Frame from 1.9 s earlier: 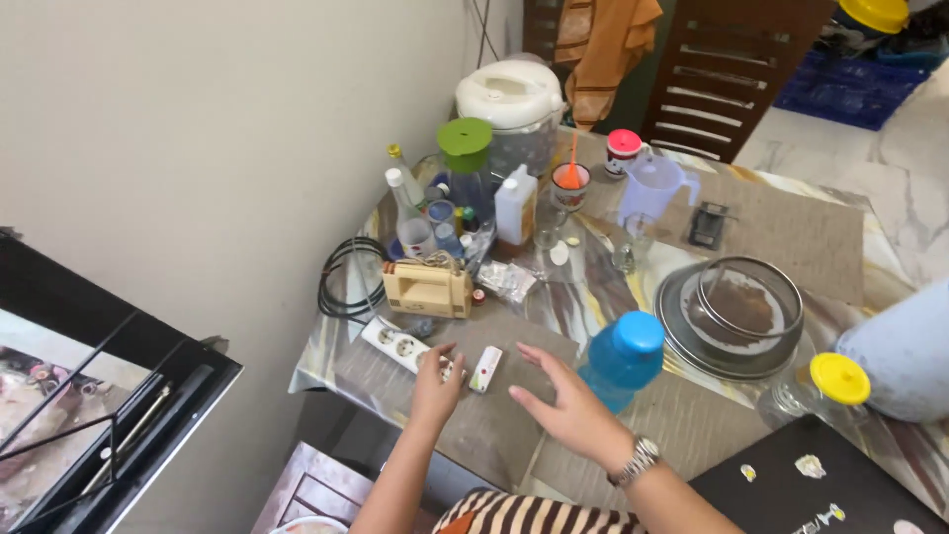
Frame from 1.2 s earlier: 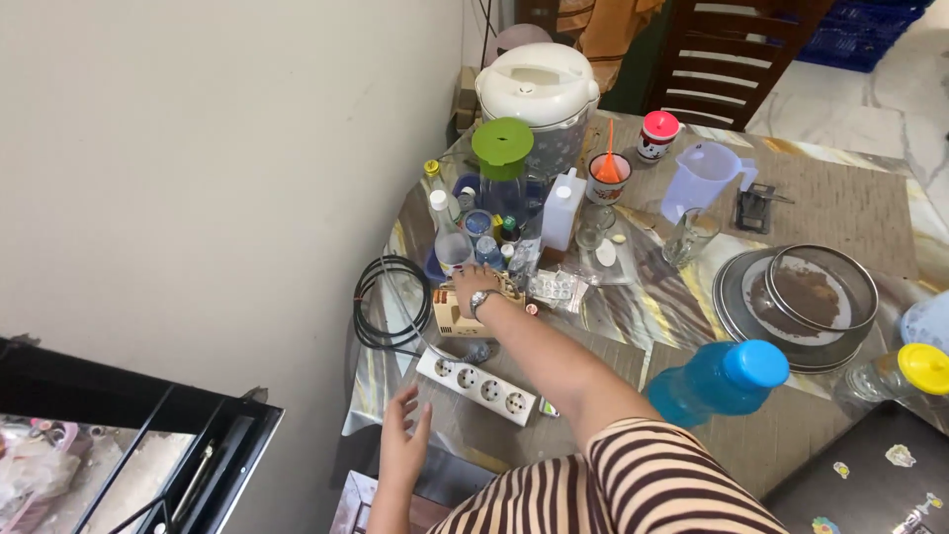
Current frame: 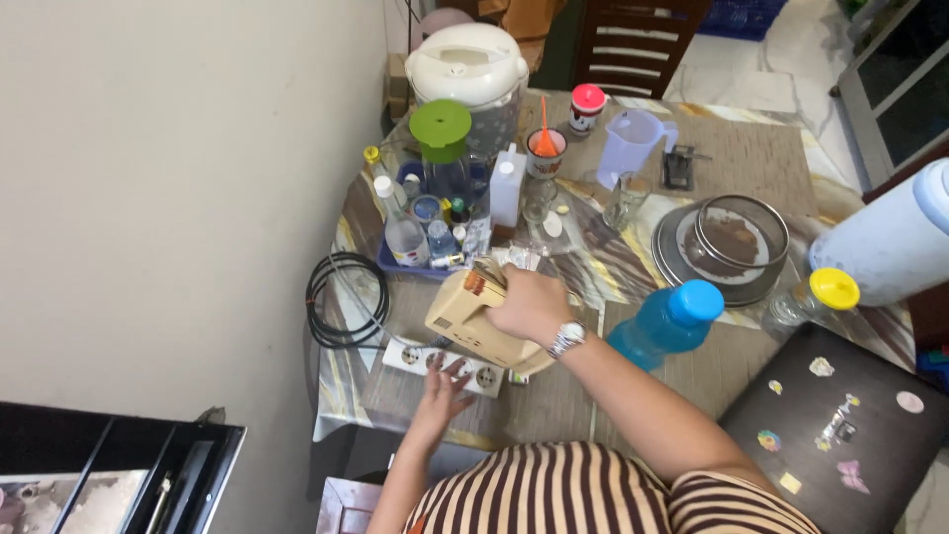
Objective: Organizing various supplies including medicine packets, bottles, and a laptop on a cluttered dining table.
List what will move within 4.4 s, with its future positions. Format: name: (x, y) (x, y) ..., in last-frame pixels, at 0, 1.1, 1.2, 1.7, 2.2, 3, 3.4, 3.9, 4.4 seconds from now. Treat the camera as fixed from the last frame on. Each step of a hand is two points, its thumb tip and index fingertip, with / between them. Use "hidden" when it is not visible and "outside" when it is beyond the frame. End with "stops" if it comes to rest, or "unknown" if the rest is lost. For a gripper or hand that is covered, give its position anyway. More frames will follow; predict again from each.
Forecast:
beige hand mixer: (486, 323) (644, 422) (646, 422) (659, 408) (645, 399) (653, 401) (636, 380) (626, 355) (627, 356)
blue water bottle: (664, 325) (664, 325) (664, 325) (664, 325) (669, 320) (589, 299) (379, 269) (306, 212) (334, 183)
left hand: (443, 373)/(444, 354) (567, 407)/(552, 377) (569, 394)/(554, 366) (638, 350)/(610, 300) (684, 368)/(650, 276) (615, 333)/(559, 267) (419, 281)/(339, 259) (338, 212)/(263, 206) (358, 185)/(296, 173)
right hand: (485, 309)/(506, 286) (648, 426)/(660, 393) (655, 426)/(660, 390) (677, 405)/(667, 378) (653, 412)/(669, 392) (656, 413)/(653, 369) (637, 377)/(652, 358) (623, 344)/(646, 325) (621, 341)/(647, 328)

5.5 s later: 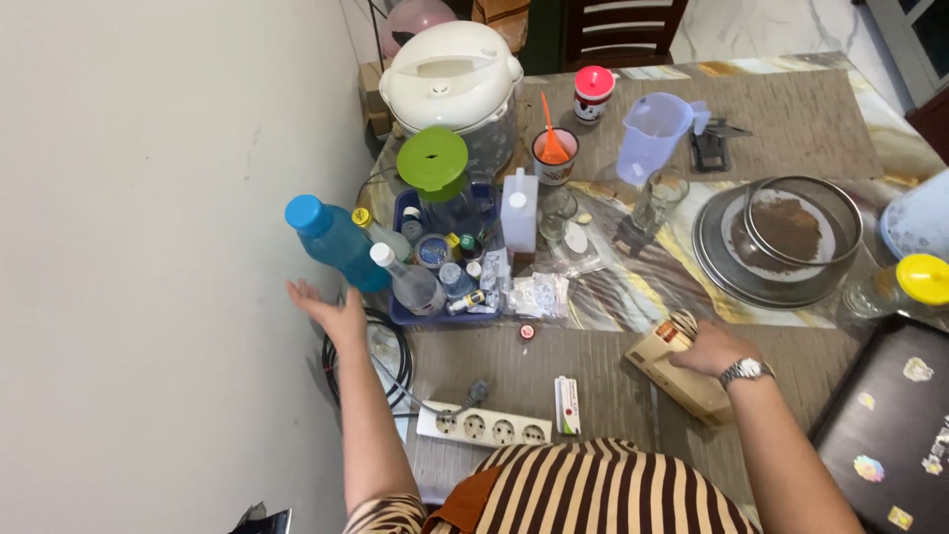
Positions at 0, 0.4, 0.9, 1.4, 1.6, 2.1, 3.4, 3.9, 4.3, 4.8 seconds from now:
beige hand mixer: (682, 372) (683, 374) (710, 380) (718, 381) stops
clear zip bag of medicine packets: (495, 276) (495, 276) (488, 271) (577, 330) (595, 356) (594, 366) (521, 386) (494, 395) (508, 380) (561, 366)
clear zip bag of medicine packets: (538, 297) (538, 297) (538, 297) (538, 297) (538, 297) (538, 297) (538, 297) (542, 302) (587, 308) (607, 338)
folded white paper: hidden hidden hidden hidden hidden hidden hidden hidden (556, 339) (639, 420)
left hand: (354, 291)/(287, 282) (519, 292)/(480, 271) (483, 281)/(478, 277) (556, 340)/(548, 327) (585, 364)/(573, 344) (597, 380)/(578, 354) (525, 388)/(524, 373) (501, 403)/(504, 394) (510, 382)/(514, 374) (577, 392)/(580, 376)
right hand: (670, 362)/(701, 335) (662, 368)/(696, 312) (682, 370)/(703, 297) (634, 360)/(628, 309) (617, 364)/(615, 334) (621, 379)/(614, 350) (563, 313)/(572, 311) (547, 302)/(554, 302) (595, 303)/(592, 304) (619, 335)/(599, 308)

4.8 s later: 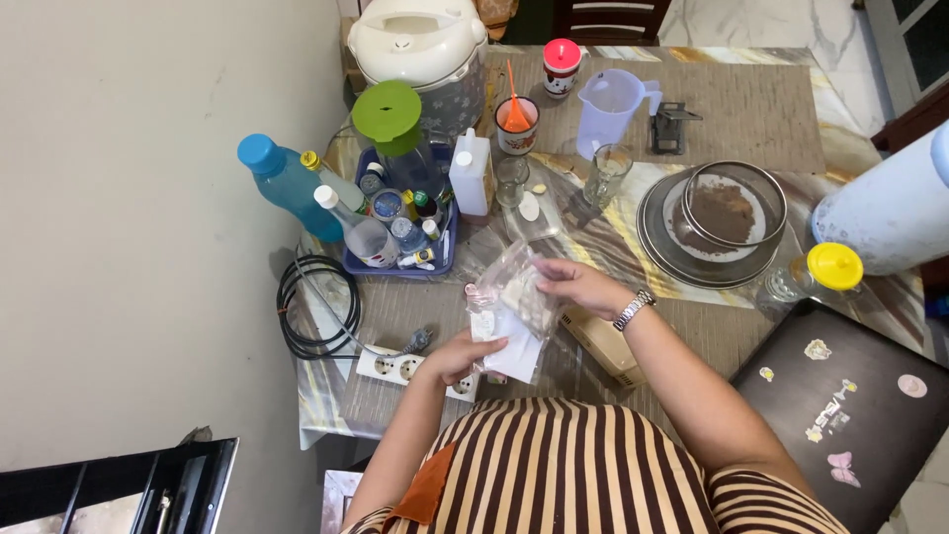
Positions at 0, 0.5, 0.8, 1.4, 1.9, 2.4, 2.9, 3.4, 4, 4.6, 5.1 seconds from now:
clear zip bag of medicine packets: (486, 316) (474, 298) (475, 302) (495, 328) (498, 328) (506, 330) (516, 342) (514, 337) (514, 332) (524, 354) (532, 320)
clear zip bag of medicine packets: (520, 288) (572, 268) (584, 270) (509, 326) (500, 326) (514, 328) (511, 346) (508, 342) (509, 336) (520, 358) (526, 324)
folded white paper: (515, 349) (513, 305) (536, 302) stops
left hand: (497, 340)/(506, 328) (500, 317)/(498, 306) (474, 299)/(481, 305) (461, 310)/(501, 300) (499, 333)/(511, 325) (471, 313)/(506, 314) (530, 356)/(532, 342) (529, 360)/(526, 328) (528, 358)/(515, 331) (527, 376)/(522, 336) (529, 346)/(512, 318)
right hand: (539, 289)/(528, 265) (587, 261)/(578, 250) (595, 265)/(587, 242) (519, 318)/(519, 303) (518, 320)/(526, 292) (545, 304)/(540, 295) (512, 330)/(513, 293) (515, 334)/(512, 297) (525, 322)/(528, 306) (522, 347)/(525, 323) (525, 315)/(530, 299)

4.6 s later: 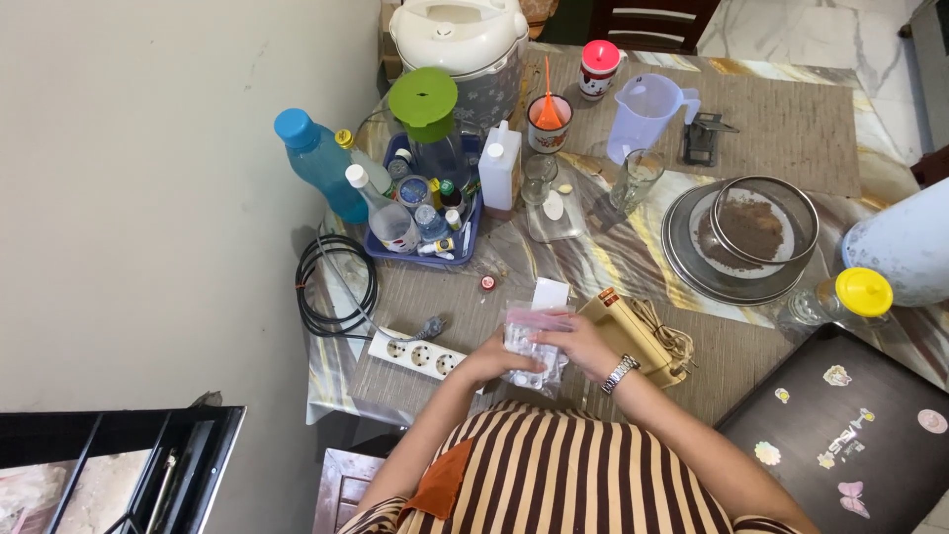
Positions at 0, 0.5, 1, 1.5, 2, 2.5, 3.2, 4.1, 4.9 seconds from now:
clear zip bag of medicine packets: (535, 347) (546, 314) (509, 309) (507, 314) (508, 326) (506, 325) (451, 232) (465, 202) (448, 187)
clear zip bag of medicine packets: (535, 347) (546, 314) (509, 309) (507, 314) (508, 326) (506, 325) (451, 232) (465, 202) (448, 187)
left hand: (537, 368)/(535, 330) (541, 339)/(527, 310) (532, 335)/(507, 301) (510, 328)/(484, 302) (510, 333)/(483, 281) (508, 331)/(497, 302) (453, 253)/(444, 223) (461, 223)/(462, 196) (446, 212)/(444, 177)
right hand: (535, 340)/(539, 316) (539, 308)/(545, 293) (522, 309)/(520, 296) (529, 316)/(520, 299) (524, 333)/(516, 304) (530, 338)/(520, 304) (530, 329)/(522, 308) (532, 341)/(517, 329) (529, 342)/(516, 330)

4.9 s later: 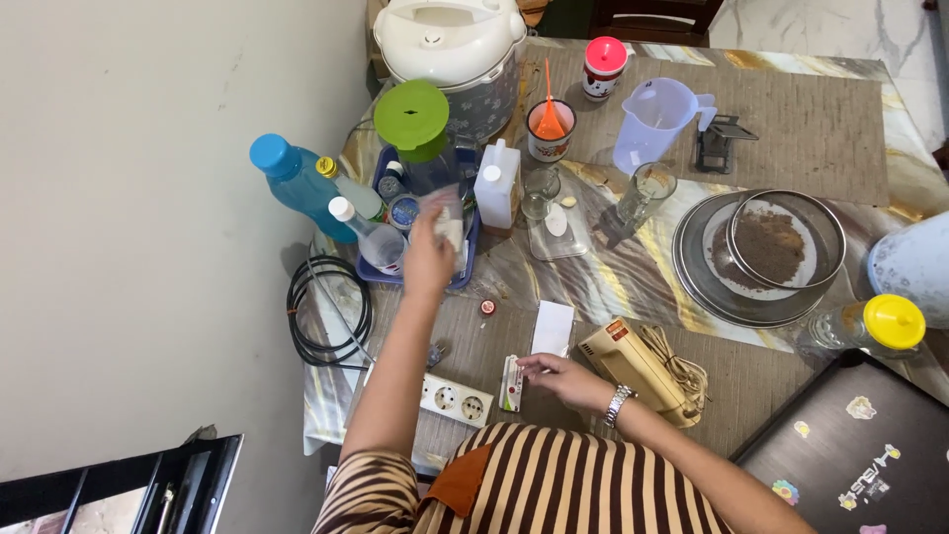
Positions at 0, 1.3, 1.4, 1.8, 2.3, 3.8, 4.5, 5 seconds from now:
clear zip bag of medicine packets: (443, 218) (428, 220) (421, 214) (415, 229) (414, 233) (462, 220) (398, 277) (366, 307)
clear zip bag of medicine packets: (443, 218) (428, 220) (421, 214) (415, 229) (414, 233) (462, 220) (398, 277) (366, 307)
left hand: (442, 243)/(439, 207) (432, 243)/(412, 199) (429, 238)/(407, 194) (420, 249)/(396, 207) (421, 255)/(394, 212) (458, 242)/(458, 208) (403, 291)/(367, 254) (374, 323)/(337, 290)
right hand: (530, 381)/(516, 365) (547, 381)/(544, 352) (547, 388)/(542, 351) (539, 390)/(535, 351) (539, 381)/(535, 344) (548, 380)/(528, 343) (496, 288)/(499, 271) (477, 207)/(487, 200)

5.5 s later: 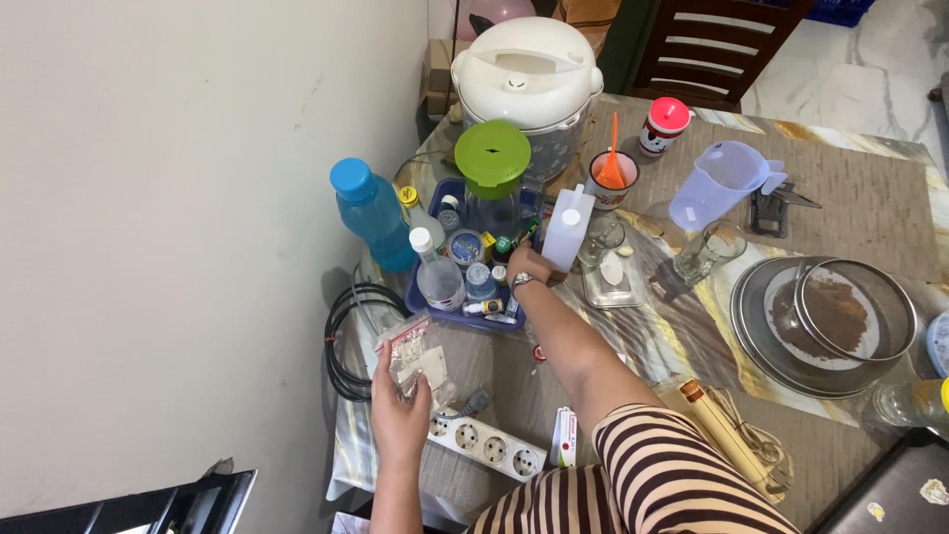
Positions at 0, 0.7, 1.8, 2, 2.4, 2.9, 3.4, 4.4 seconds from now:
clear zip bag of medicine packets: (417, 357) (429, 360) (414, 361) (416, 361) (418, 362) (420, 363) (424, 367) (455, 387)
clear zip bag of medicine packets: (417, 357) (429, 360) (414, 361) (416, 361) (418, 362) (420, 363) (424, 367) (455, 387)
folded white paper: hidden (593, 395) (533, 279) (521, 256) stops
small white ointment tube: (512, 306) (512, 306) (512, 306) hidden hidden hidden (544, 329) hidden
left hand: (423, 377)/(387, 341) (435, 380)/(400, 339) (422, 378)/(386, 341) (424, 378)/(388, 339) (429, 380)/(393, 340) (427, 382)/(391, 342) (431, 384)/(397, 345) (457, 396)/(425, 356)
right hand: (523, 252)/(527, 249) (565, 389)/(611, 366) (509, 265)/(510, 229) (508, 307)/(510, 291) (501, 322)/(498, 311) (501, 310)/(502, 306) (550, 316)/(552, 317) (492, 313)/(482, 301)

